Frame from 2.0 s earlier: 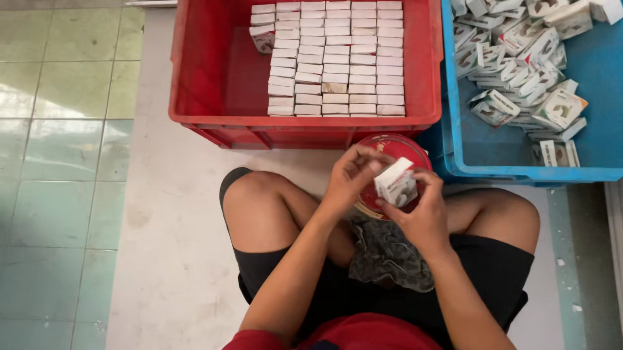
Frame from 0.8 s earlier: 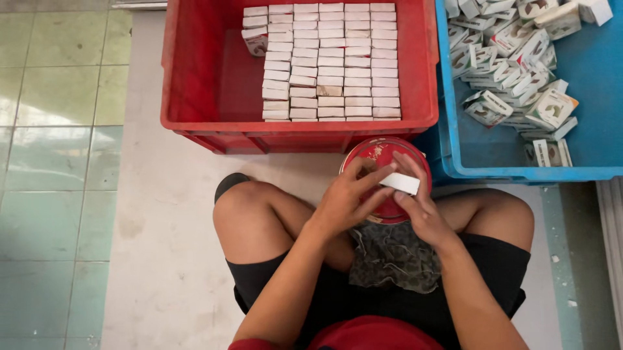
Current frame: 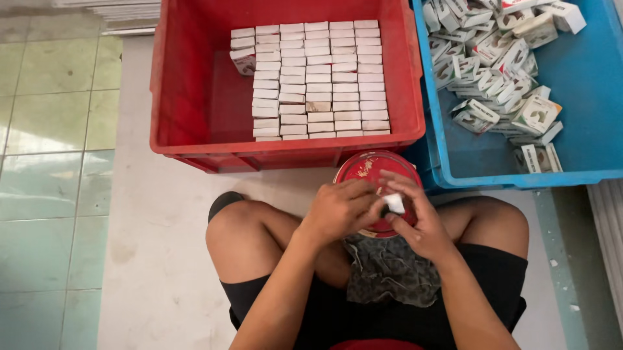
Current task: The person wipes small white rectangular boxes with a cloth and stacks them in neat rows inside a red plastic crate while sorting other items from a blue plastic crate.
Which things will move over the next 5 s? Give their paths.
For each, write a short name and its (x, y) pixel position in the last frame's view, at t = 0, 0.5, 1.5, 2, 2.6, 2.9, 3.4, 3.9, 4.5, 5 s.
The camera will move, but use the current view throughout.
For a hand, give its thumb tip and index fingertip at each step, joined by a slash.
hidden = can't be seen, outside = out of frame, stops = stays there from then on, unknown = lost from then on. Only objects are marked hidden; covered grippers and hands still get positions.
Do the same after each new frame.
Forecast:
small white printed box: (391, 204) (388, 204) (393, 195) (394, 194) (397, 194) (394, 196) (396, 190) (396, 207) (394, 201) (396, 199)
clear bag of white clips: hidden hidden hidden hidden hidden hidden (399, 196) (411, 194) (404, 186) (408, 182)
left hand: (380, 202)/(377, 203) (391, 209)/(368, 186) (381, 199)/(387, 183) (382, 201)/(385, 182) (391, 206)/(394, 184) (393, 209)/(396, 184) (391, 203)/(393, 177) (397, 209)/(393, 183) (395, 206)/(391, 172) (397, 206)/(394, 167)
right hand: (382, 214)/(386, 181) (407, 182)/(405, 207) (397, 199)/(419, 178) (412, 200)/(415, 176) (404, 200)/(403, 197) (412, 209)/(410, 198) (416, 201)/(418, 193) (436, 179)/(437, 182) (424, 180)/(433, 161) (423, 166)/(431, 162)

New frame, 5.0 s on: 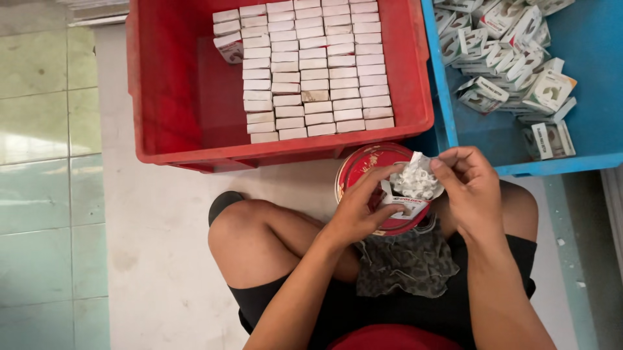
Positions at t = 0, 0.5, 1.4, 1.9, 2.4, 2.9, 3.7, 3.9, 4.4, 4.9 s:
small white printed box: (405, 201) (398, 189) (399, 180) (396, 182) (395, 183) (397, 181) (394, 198) (391, 204) (303, 136) (224, 39)
clear bag of white clips: (416, 178) (402, 178) (401, 178) hidden hidden hidden hidden hidden hidden hidden
left hand: (406, 208)/(402, 167) (400, 201)/(394, 163) (397, 196)/(378, 174) (393, 191)/(392, 181) (385, 180)/(380, 176) (388, 190)/(390, 183) (382, 187)/(382, 167) (380, 191)/(380, 173) (270, 143)/(277, 119) (213, 52)/(215, 40)
right hand: (432, 160)/(440, 156) (423, 173)/(413, 173) (438, 189)/(444, 171) (428, 174)/(432, 151) (412, 172)/(410, 167) (404, 189)/(409, 174) (412, 183)/(408, 167) (409, 188)/(403, 173) (329, 144)/(327, 117) (241, 49)/(231, 35)

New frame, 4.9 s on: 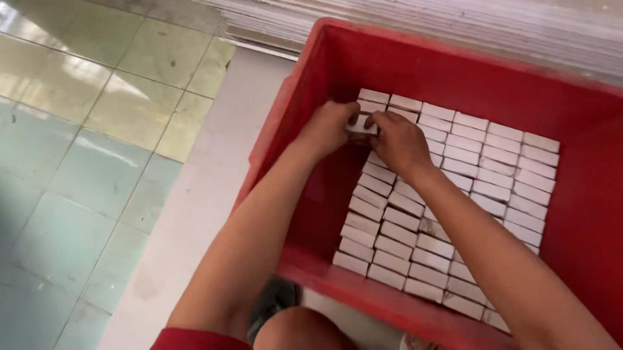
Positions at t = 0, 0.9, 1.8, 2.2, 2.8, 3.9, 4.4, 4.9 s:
small white printed box: (362, 125) (366, 131) (368, 141) stops
left hand: (345, 135)/(355, 126) (351, 161)/(357, 117) (353, 262)/(379, 236) outside outside outside outside outside
right hand: (372, 140)/(371, 123) (360, 175)/(371, 134) outside outside outside outside outside outside

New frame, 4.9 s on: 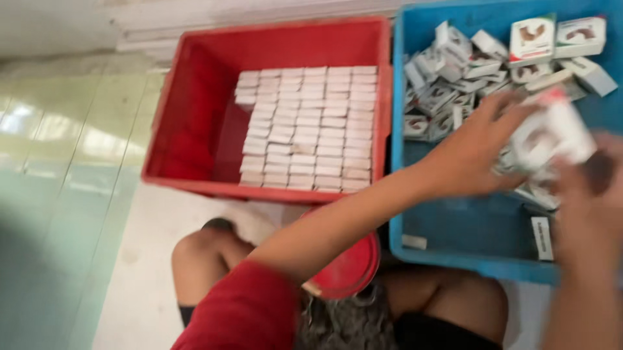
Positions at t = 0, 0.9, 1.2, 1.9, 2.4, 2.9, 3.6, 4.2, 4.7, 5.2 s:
small white printed box: (550, 134) (340, 245) (340, 243) (337, 247) (332, 245) (341, 242) (335, 243) (344, 241) (330, 245) (320, 251)
gray patterned cloth: (346, 323) (375, 312) (381, 307) (380, 277) (397, 269) (370, 274) (392, 268) (386, 280) (380, 284) (402, 293)
left hand: (528, 177)/(538, 109) (337, 280)/(336, 239) (335, 276)/(329, 222) (324, 277)/(324, 223) (322, 273)/(322, 219) (325, 273)/(324, 220) (329, 273)/(323, 225) (330, 273)/(325, 221) (328, 276)/(321, 231) (322, 286)/(315, 230)
right hand: (554, 157)/(577, 137) (318, 339)/(323, 299) (336, 313)/(337, 304) (341, 302)/(328, 277) (343, 233)/(336, 218) (317, 293)/(308, 282) (359, 243)/(340, 219) (338, 291)/(321, 261) (348, 286)/(366, 252) (390, 282)/(390, 253)

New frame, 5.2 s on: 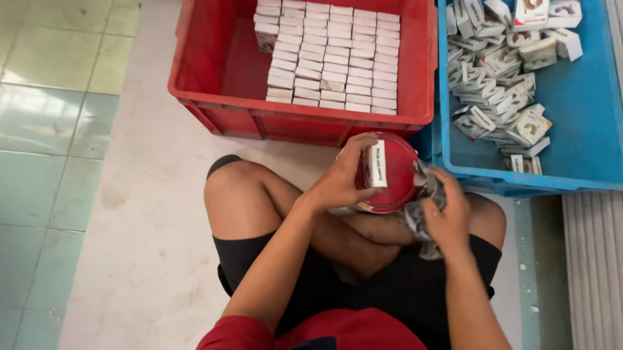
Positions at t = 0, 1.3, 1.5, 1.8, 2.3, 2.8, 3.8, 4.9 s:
small white printed box: (376, 163) (386, 170) (382, 168) (383, 169) (384, 162) (376, 168) (385, 177) (372, 167)
gray patterned cloth: (424, 208) (434, 182) (419, 187) (397, 217) (423, 198) (425, 253) (427, 245) (440, 211)
left hand: (378, 194)/(378, 142) (379, 199)/(380, 140) (377, 198)/(375, 140) (377, 196)/(375, 141) (371, 190)/(373, 141) (385, 199)/(379, 143) (383, 189)/(383, 158) (382, 176)/(363, 126)
right hand: (427, 192)/(430, 167) (434, 182)/(429, 148) (402, 185)/(397, 153) (400, 228)/(388, 192) (376, 186)/(375, 156) (424, 236)/(411, 201) (419, 224)/(423, 199) (436, 190)/(442, 161)

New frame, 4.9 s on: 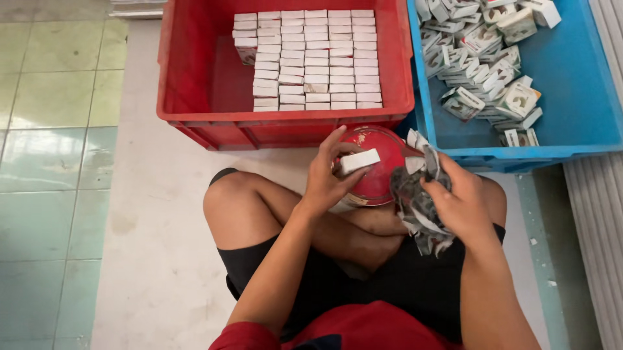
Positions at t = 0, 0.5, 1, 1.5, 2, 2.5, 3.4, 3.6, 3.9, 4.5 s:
small white printed box: (358, 162) (363, 164) (368, 166) (369, 170) (370, 160) (370, 154) (369, 169) (373, 166) (379, 164) (372, 164)
gray patterned cloth: (421, 196) (382, 180) (401, 195) (407, 247) (385, 249) stops
left hand: (369, 169)/(343, 124) (366, 172)/(351, 129) (378, 172)/(360, 139) (381, 174)/(360, 165) (388, 180)/(370, 141) (368, 166)/(361, 145) (364, 177)/(364, 164) (368, 177)/(364, 167) (372, 163)/(373, 158) (370, 168)/(372, 155)
right hand: (422, 177)/(425, 147) (365, 194)/(364, 156) (399, 198)/(396, 173) (355, 266)/(353, 246) (370, 180)/(377, 161) (378, 154)/(379, 138) (368, 182)/(370, 137) (370, 181)/(369, 136) (370, 176)/(368, 142) (368, 169)/(373, 155)

